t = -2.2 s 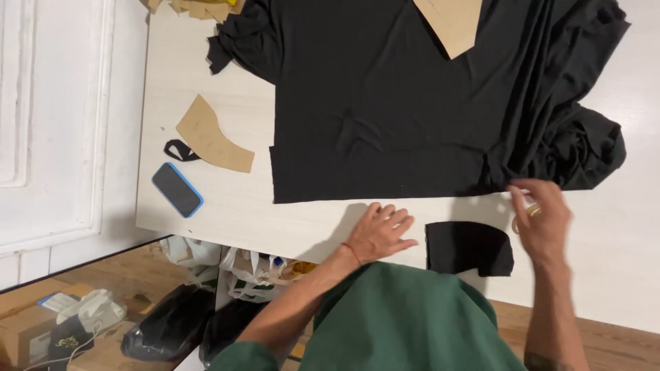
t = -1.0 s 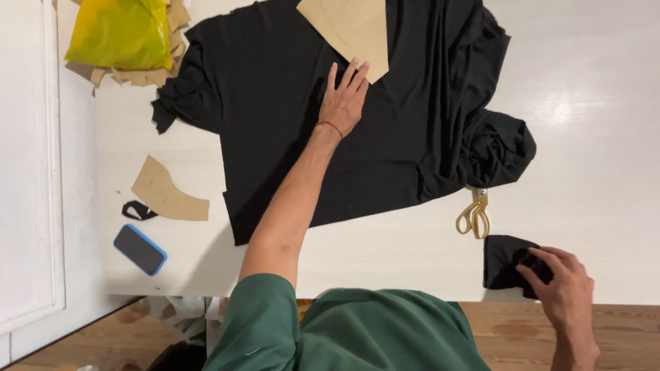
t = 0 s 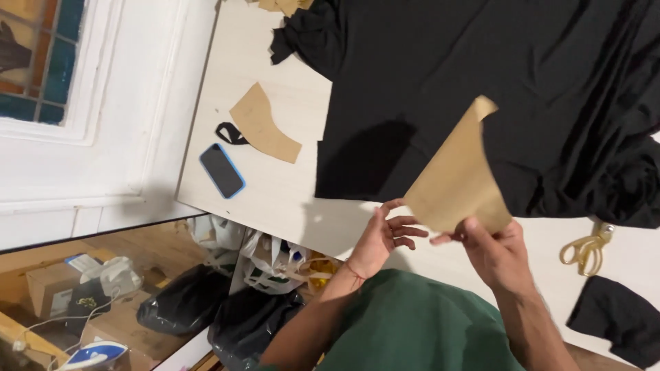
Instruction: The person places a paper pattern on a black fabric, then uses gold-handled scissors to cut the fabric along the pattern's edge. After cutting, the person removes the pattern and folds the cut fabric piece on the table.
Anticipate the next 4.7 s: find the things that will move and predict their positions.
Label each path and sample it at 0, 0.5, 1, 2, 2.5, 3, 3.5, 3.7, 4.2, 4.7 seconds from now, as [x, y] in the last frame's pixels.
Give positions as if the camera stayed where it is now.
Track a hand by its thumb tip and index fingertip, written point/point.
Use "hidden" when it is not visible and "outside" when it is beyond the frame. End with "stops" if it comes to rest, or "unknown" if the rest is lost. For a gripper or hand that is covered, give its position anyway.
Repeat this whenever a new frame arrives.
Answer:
large brown paper pattern: [459, 180] [380, 160] [371, 165] stops
gold-handled scissors: [591, 247] [591, 247] [591, 247] [591, 247] [591, 247] [591, 247] [591, 247] [591, 247] [591, 245] [597, 262]
left hand: [375, 207]/[403, 202] [336, 189]/[327, 182] [329, 195]/[323, 194] [352, 196]/[353, 193] [397, 198]/[408, 182] [398, 202]/[411, 184] [397, 202]/[410, 184] [398, 203]/[411, 184] [401, 203]/[413, 186] [398, 203]/[407, 187]
right hand: [468, 222]/[467, 221] [432, 202]/[436, 199] [428, 198]/[440, 198] [432, 198]/[450, 198] [433, 199]/[449, 199] [465, 211]/[472, 211] [534, 227]/[536, 230] [582, 236]/[588, 241] [575, 255]/[597, 253] [581, 286]/[601, 268]

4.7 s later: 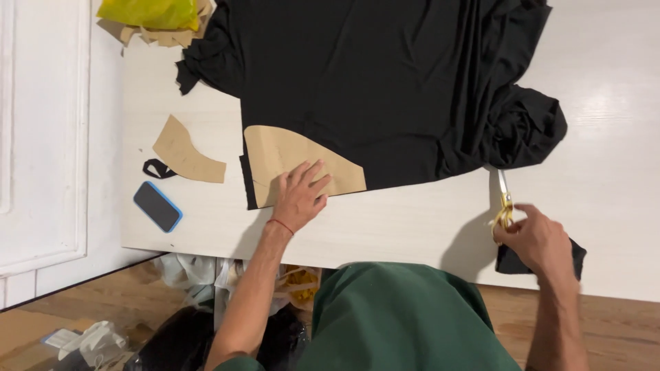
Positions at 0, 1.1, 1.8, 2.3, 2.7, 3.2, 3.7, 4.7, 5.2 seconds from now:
gold-handled scissors: [505, 204] [430, 253] [378, 226] [384, 226] [382, 222] stops
right hand: [496, 229]/[513, 209] [410, 277]/[412, 278] [369, 238]/[382, 256] [377, 238]/[379, 257] [375, 234]/[378, 255] [373, 235]/[378, 256] [372, 233]/[379, 254] stops

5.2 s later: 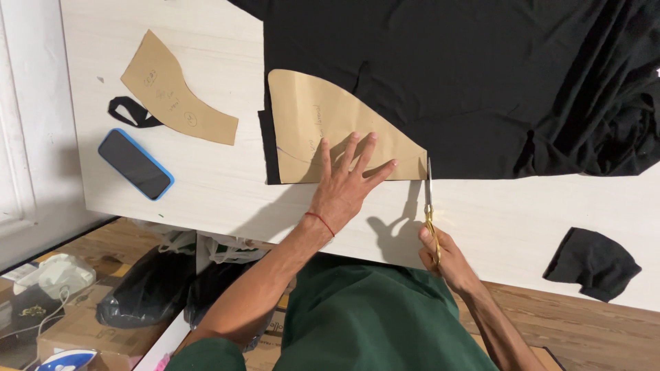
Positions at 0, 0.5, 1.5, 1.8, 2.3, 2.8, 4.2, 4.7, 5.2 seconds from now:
gold-handled scissors: [430, 213] [429, 211] [429, 210] [429, 208] [430, 201] [430, 200] [429, 189] [433, 183] [432, 181]
right hand: [422, 227]/[421, 248] [420, 224]/[421, 245] [419, 226]/[420, 247] [419, 225]/[420, 246] [420, 216]/[419, 237] [417, 216]/[420, 236] [416, 205]/[419, 225] [422, 195]/[421, 218] [417, 195]/[422, 215]

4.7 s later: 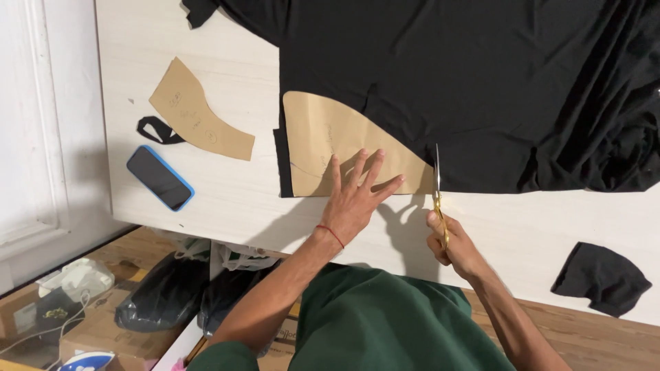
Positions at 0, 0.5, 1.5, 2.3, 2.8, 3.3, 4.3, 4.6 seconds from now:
gold-handled scissors: [438, 199] [437, 197] [443, 216] [443, 237] [421, 232] [423, 235] [310, 257] [308, 257]
left hand: [370, 193]/[402, 177] [370, 193]/[401, 177] [371, 195]/[400, 178] [366, 198]/[394, 170] [351, 187]/[382, 175] [305, 172]/[320, 159] [280, 207]/[277, 194] [275, 202]/[269, 191]
right hand: [427, 210]/[426, 232] [422, 210]/[427, 229] [438, 231]/[431, 251] [436, 254]/[445, 270] [420, 249]/[419, 265] [424, 252]/[428, 267] [303, 276]/[318, 288] [301, 278]/[311, 288]

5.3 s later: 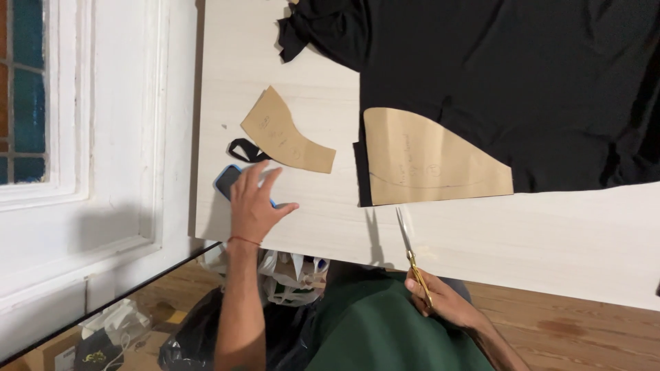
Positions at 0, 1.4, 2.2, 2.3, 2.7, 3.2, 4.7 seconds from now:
gold-handled scissors: [410, 257] [381, 249] [379, 245] [378, 242] [375, 242] [374, 239] [373, 226]
left hand: [296, 206]/[279, 171] [366, 206]/[364, 201] [366, 198]/[367, 201] [366, 197]/[366, 201] [363, 197]/[364, 201] stops
right hand: [404, 282]/[416, 294] [381, 265]/[385, 280] [373, 262]/[381, 273] [372, 261]/[380, 273] [367, 262]/[377, 272] [366, 259]/[376, 271] [362, 245]/[375, 257]

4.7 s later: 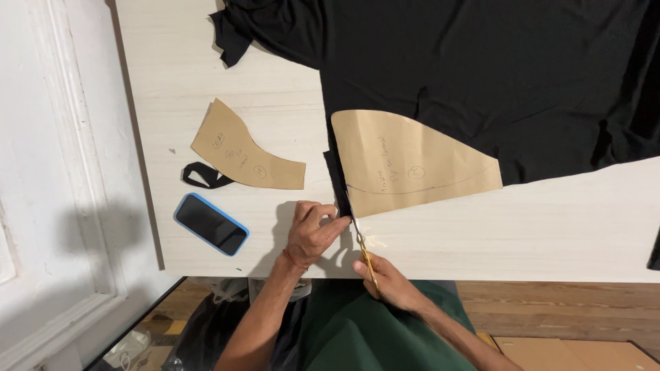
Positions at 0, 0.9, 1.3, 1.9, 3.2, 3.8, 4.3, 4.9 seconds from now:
gold-handled scissors: [361, 239] [358, 230] [357, 228] [356, 225] [357, 208] [359, 197] [357, 188] [352, 196]
left hand: [342, 212]/[347, 219] [344, 214]/[345, 221] [350, 217]/[347, 221] [350, 220]/[349, 222] [355, 223]/[342, 229] [355, 219]/[343, 229] [353, 225]/[341, 230] [336, 227]/[334, 217]
right hand: [353, 263]/[368, 273] [350, 253]/[365, 264] [349, 251]/[364, 262] [348, 248]/[356, 260] [348, 225]/[347, 239] [354, 211]/[352, 227] [352, 204]/[349, 216] [352, 221]/[360, 230]

